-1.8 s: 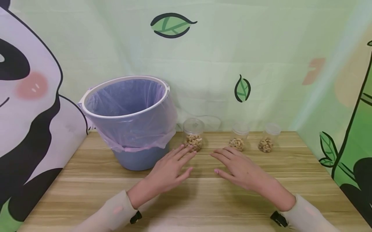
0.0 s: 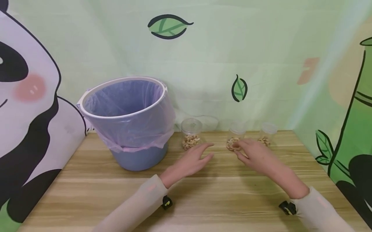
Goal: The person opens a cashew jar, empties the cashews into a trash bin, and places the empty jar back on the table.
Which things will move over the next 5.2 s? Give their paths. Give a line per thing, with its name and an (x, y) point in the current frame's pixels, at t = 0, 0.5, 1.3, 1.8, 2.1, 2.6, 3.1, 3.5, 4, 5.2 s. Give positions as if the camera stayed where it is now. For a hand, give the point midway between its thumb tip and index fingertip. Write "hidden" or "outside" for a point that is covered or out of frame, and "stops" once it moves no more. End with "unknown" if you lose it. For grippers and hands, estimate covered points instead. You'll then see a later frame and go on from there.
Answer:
small clear cashew jar: (235, 137) (235, 137) (235, 137) (235, 137) (235, 137) (235, 137) (235, 137) (237, 137) (239, 137) (235, 145)
left hand: (210, 146) (214, 144) (215, 142) (212, 143) (217, 140) (226, 137) (230, 135) (232, 133) (234, 135) (235, 140)
right hand: (228, 146) (229, 143) (232, 134) (231, 130) (232, 128) (232, 125) (232, 123) (229, 120) (228, 119) (227, 130)

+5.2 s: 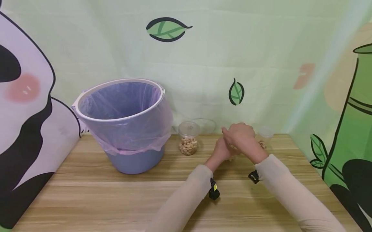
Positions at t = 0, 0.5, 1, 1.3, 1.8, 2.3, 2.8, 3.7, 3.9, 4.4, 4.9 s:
right hand: (224, 133) (223, 135) (219, 133) (220, 136) (219, 137) (215, 131) (217, 132) (215, 138) (215, 134) (218, 137) (215, 134)

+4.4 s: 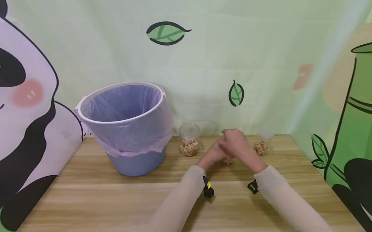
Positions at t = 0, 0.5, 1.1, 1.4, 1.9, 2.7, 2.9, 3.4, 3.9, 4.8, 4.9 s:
clear plastic jar lid: (228, 138) (227, 138) (231, 138) (231, 138) (231, 138) (230, 137) (230, 138) (230, 137) (243, 136) (243, 162) (244, 163)
right hand: (218, 138) (215, 135) (221, 137) (221, 137) (217, 128) (221, 134) (221, 135) (222, 137) (233, 135) (236, 160) (236, 160)

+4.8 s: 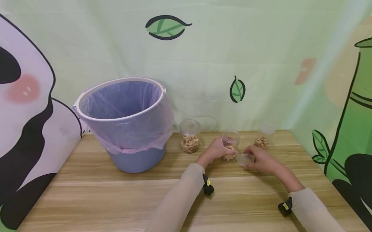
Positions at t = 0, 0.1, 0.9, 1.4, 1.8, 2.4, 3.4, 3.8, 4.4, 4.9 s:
small clear cashew jar: (230, 146) (230, 146) (230, 146) (225, 147) (216, 144) (206, 140) (153, 144) (131, 134) (117, 120) (125, 108)
left hand: (230, 143) (230, 144) (229, 144) (225, 144) (218, 143) (207, 143) (158, 144) (139, 134) (126, 121) (135, 111)
right hand: (237, 156) (237, 157) (235, 158) (235, 157) (234, 151) (224, 139) (190, 130) (171, 123) (160, 112) (155, 107)

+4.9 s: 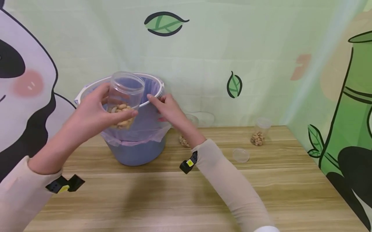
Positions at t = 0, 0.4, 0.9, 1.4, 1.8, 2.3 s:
small clear cashew jar: (124, 101) (126, 94) (122, 83) (91, 69) (97, 73) (114, 75)
left hand: (134, 105) (134, 99) (128, 88) (101, 76) (106, 80) (121, 80)
right hand: (153, 102) (155, 99) (158, 94) (158, 93) (158, 94) (160, 96)

